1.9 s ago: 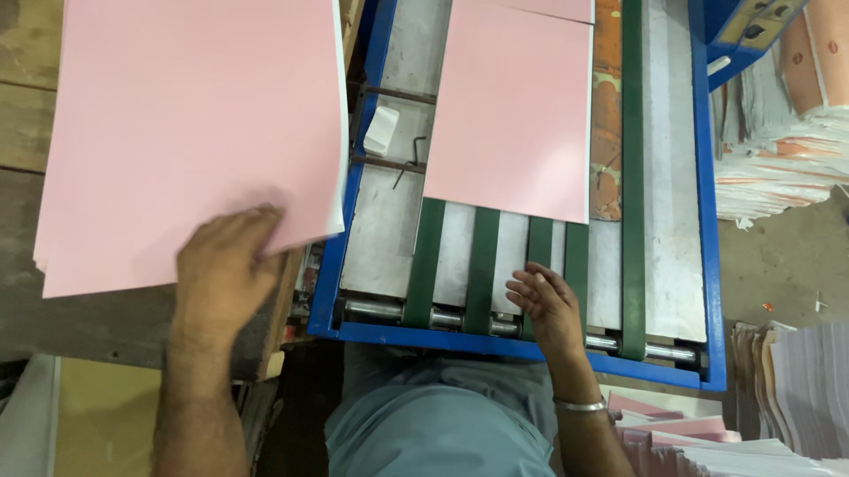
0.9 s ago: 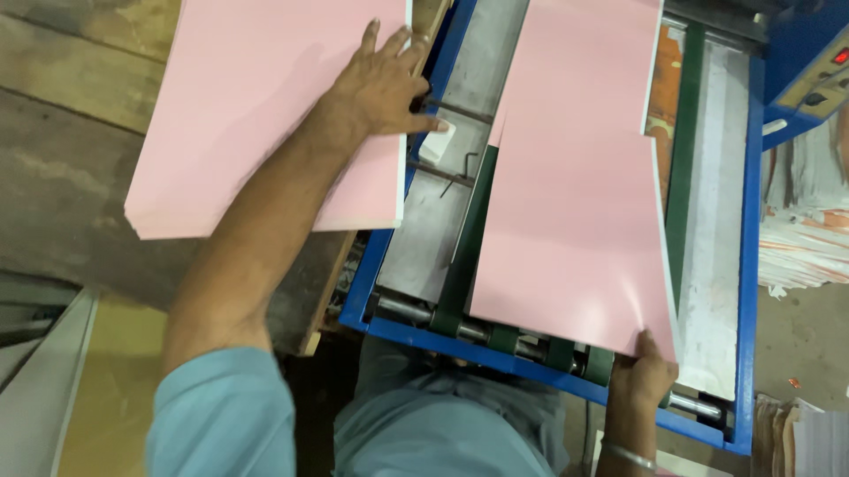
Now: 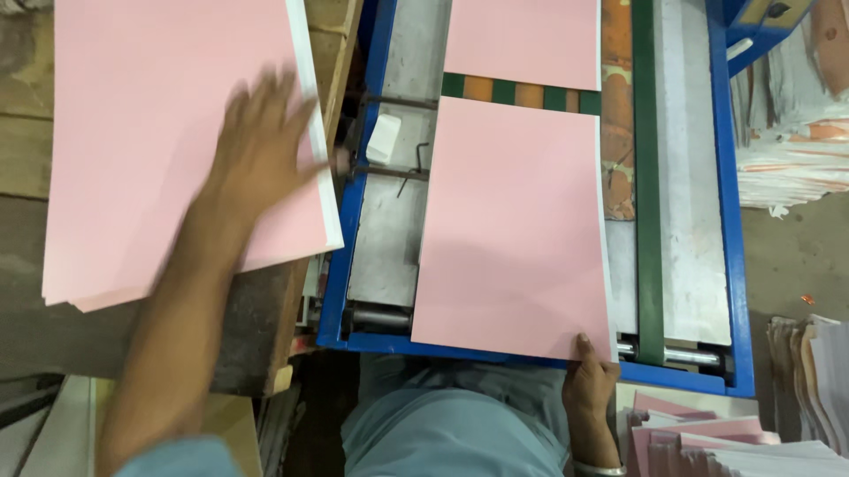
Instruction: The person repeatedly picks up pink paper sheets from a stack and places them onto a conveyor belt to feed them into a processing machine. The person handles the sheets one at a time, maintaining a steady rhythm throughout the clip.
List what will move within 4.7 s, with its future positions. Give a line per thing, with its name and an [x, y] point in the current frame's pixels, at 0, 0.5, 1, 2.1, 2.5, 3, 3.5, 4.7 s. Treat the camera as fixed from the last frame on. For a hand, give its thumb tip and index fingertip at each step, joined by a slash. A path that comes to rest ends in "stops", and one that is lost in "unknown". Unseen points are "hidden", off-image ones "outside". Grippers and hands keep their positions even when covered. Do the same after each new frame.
pink paper sheet: [515, 223] [537, 174] [514, 52] [514, 52] [514, 52] [514, 52] [514, 52] hidden
pink paper sheet: [179, 126] [203, 129] [196, 140] [476, 167] [518, 224] [510, 219] [514, 185] [511, 28]
pink paper sheet: hidden hidden hidden [164, 136] [172, 151] [176, 151] [179, 153] [144, 173]
left hand: [336, 161]/[312, 91] [291, 259]/[287, 237] [285, 269]/[275, 241] [326, 272]/[292, 222] [282, 260]/[286, 237] [283, 260]/[286, 243] [294, 266]/[280, 242] [285, 278]/[268, 238]
right hand: [584, 338]/[580, 337] [592, 264]/[602, 262] [573, 279]/[562, 272] [576, 255]/[583, 242] [587, 311]/[596, 302] [574, 322]/[578, 313] [568, 288]/[559, 283] [655, 364]/[633, 330]

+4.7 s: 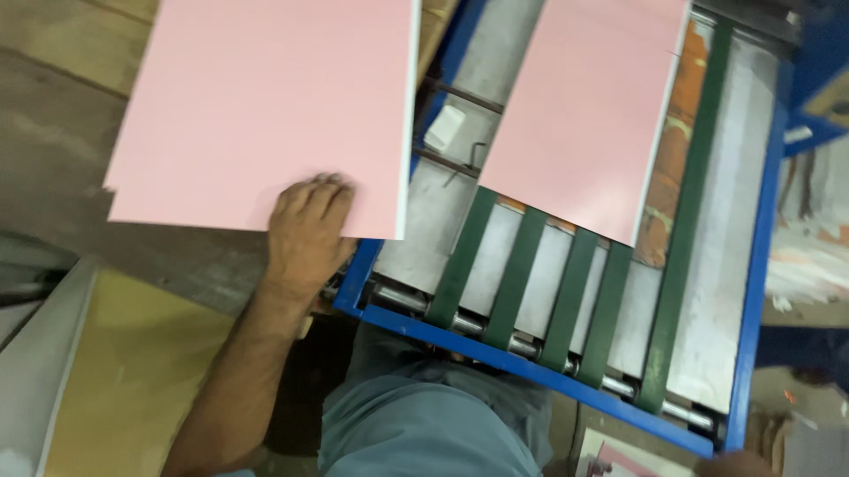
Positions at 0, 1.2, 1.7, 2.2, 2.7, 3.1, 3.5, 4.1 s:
pink paper sheet: [272, 93] [322, 113] [601, 166] [608, 171] [633, 140] [634, 88] stops
pink paper sheet: hidden hidden [296, 78] [295, 90] [301, 83] [287, 86] [385, 133] [590, 197]
left hand: [350, 228]/[350, 186] [381, 240]/[392, 203] [393, 234]/[380, 186] [357, 223]/[366, 204] [358, 234]/[365, 204] [330, 234]/[338, 204] [456, 283]/[460, 245] [359, 217]/[367, 183]
right hand: [694, 393]/[677, 357] [533, 331]/[508, 287] [618, 295]/[628, 295] [620, 297]/[630, 300] [609, 279]/[600, 273] [584, 305]/[573, 295] [507, 279]/[490, 258] [630, 296]/[644, 291]

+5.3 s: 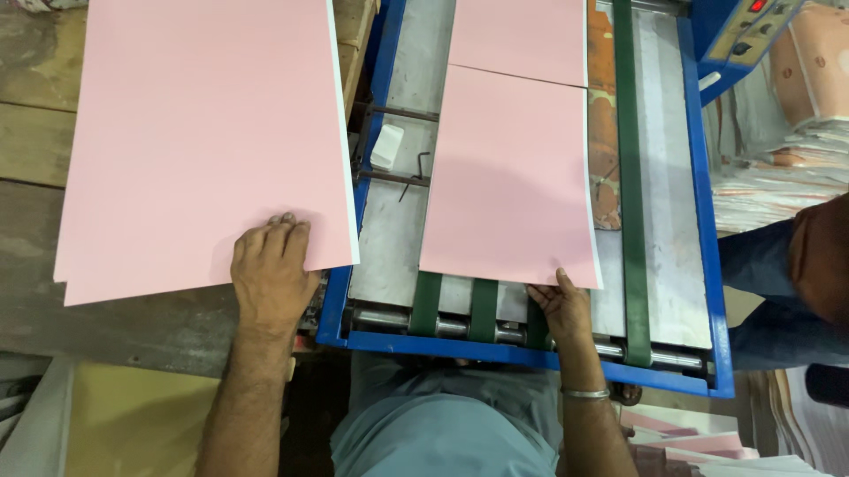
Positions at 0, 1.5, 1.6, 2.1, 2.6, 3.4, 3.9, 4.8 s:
pink paper sheet: [512, 172] [521, 29] [521, 29] [521, 29] [521, 29] [521, 29] [521, 29] hidden
pink paper sheet: [210, 126] [305, 186] [357, 198] [535, 209] [508, 215] [511, 162] outside outside
pink paper sheet: hidden [127, 165] [127, 165] [127, 165] [217, 106] [189, 27] [199, 81] [323, 87]
left hand: [304, 249]/[302, 222] [392, 310]/[396, 270] [445, 345]/[447, 301] [312, 239]/[299, 206] [305, 244]/[302, 218] [298, 236]/[299, 207] [318, 251]/[320, 243] [403, 265]/[393, 235]
right hand: [561, 268]/[549, 264] [473, 339]/[454, 304] [477, 307]/[462, 290] [605, 295]/[608, 288] [577, 319]/[583, 323] [575, 234]/[575, 232] [556, 245]/[554, 253] [473, 219]/[473, 223]

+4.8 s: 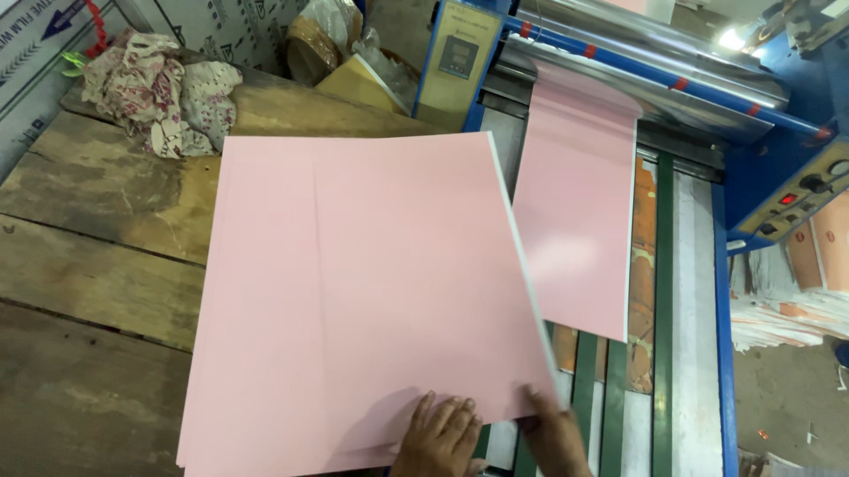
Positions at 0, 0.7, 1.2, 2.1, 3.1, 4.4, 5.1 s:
pink paper sheet: [424, 278] [584, 325] [577, 327] [616, 201] stops
pink paper sheet: [259, 305] [320, 265] [319, 252] [317, 259] [299, 275] [573, 327] [570, 286]
pink paper sheet: hidden hidden hidden hidden hidden [400, 275] [385, 290]
left hand: [486, 464]/[471, 419] [406, 422]/[410, 394] [415, 408]/[414, 382] [394, 421]/[398, 385] [411, 438]/[398, 393] [438, 410]/[438, 386] [425, 425]/[424, 399]
right hand: [538, 392]/[531, 385] [631, 426]/[632, 424] [622, 429]/[614, 433] [622, 405]/[607, 396] [642, 416]/[611, 402] [632, 442]/[634, 434] [625, 388]/[618, 380]

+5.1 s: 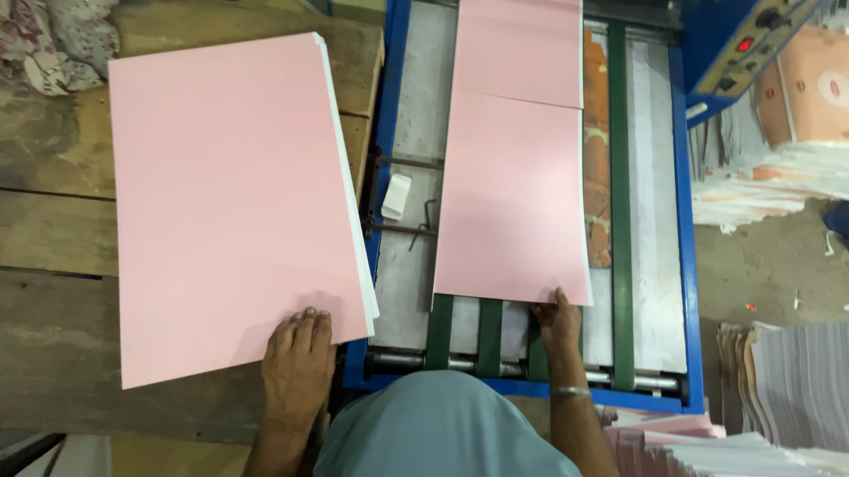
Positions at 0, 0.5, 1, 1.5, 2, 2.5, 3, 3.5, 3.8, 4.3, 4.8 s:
pink paper sheet: [512, 196] [518, 53] [518, 53] [518, 53] [518, 53] [518, 53] [518, 53] hidden hidden hidden hidden
pink paper sheet: [232, 201] [190, 213] [79, 237] [430, 196] [510, 216] [552, 175] [577, 143] [535, 190] stops
pink paper sheet: hidden hidden [139, 233] [139, 233] [242, 188] [251, 173] [264, 172] [272, 191] [268, 216] [383, 310] [532, 271]
left hand: [329, 337]/[324, 313] [325, 337]/[326, 315] [409, 334]/[404, 310] [374, 342]/[351, 297] [340, 307]/[334, 281] [351, 306]/[334, 278] [352, 312]/[332, 287] [341, 304]/[332, 282] [332, 303]/[329, 282] [454, 358]/[452, 330] [357, 302]/[338, 275]
right hand: [560, 283]/[555, 279] [537, 303]/[531, 298] [449, 327]/[436, 314] [574, 293]/[579, 283] [575, 327]/[577, 324] [568, 316]/[566, 315] [572, 276]/[574, 272] [571, 292]/[564, 284] [543, 319]/[532, 310] [477, 341]/[458, 327] [594, 298]/[601, 287]

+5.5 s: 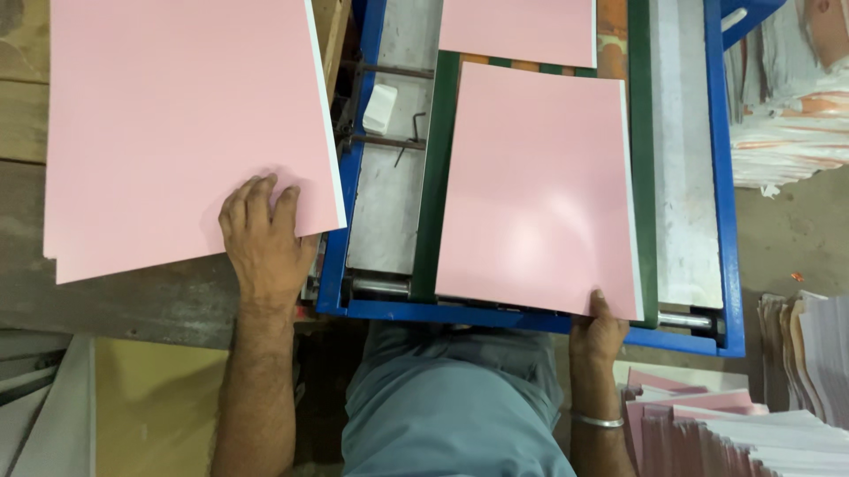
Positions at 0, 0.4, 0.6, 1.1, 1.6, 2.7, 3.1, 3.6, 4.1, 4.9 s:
pink paper sheet: [539, 186] [521, 163] [523, 130] [536, 88] [490, 43] [490, 43] [490, 43] [490, 43] hidden hidden
pink paper sheet: [188, 113] [201, 102] [192, 92] [199, 83] [176, 116] [511, 178] [500, 175] [505, 130] [483, 86] [483, 86]
pink paper sheet: hidden hidden hidden hidden hidden [177, 119] [175, 134] [180, 119] [169, 116] [314, 163]
left hand: [314, 211]/[293, 189] [318, 213]/[291, 192] [316, 212]/[290, 191] [303, 218]/[288, 195] [290, 223]/[279, 188] [293, 220]/[278, 198] [286, 224]/[273, 209] [286, 223]/[276, 206] [273, 236]/[262, 202] [420, 290]/[418, 252]
right hand: [596, 291]/[605, 279] [574, 261]/[584, 255] [570, 227]/[577, 222] [551, 207]/[541, 203] [527, 208]/[515, 204] [600, 268]/[603, 264] [584, 289]/[584, 287] [575, 237]/[571, 231] [569, 267]/[555, 260] [457, 256]/[446, 235]

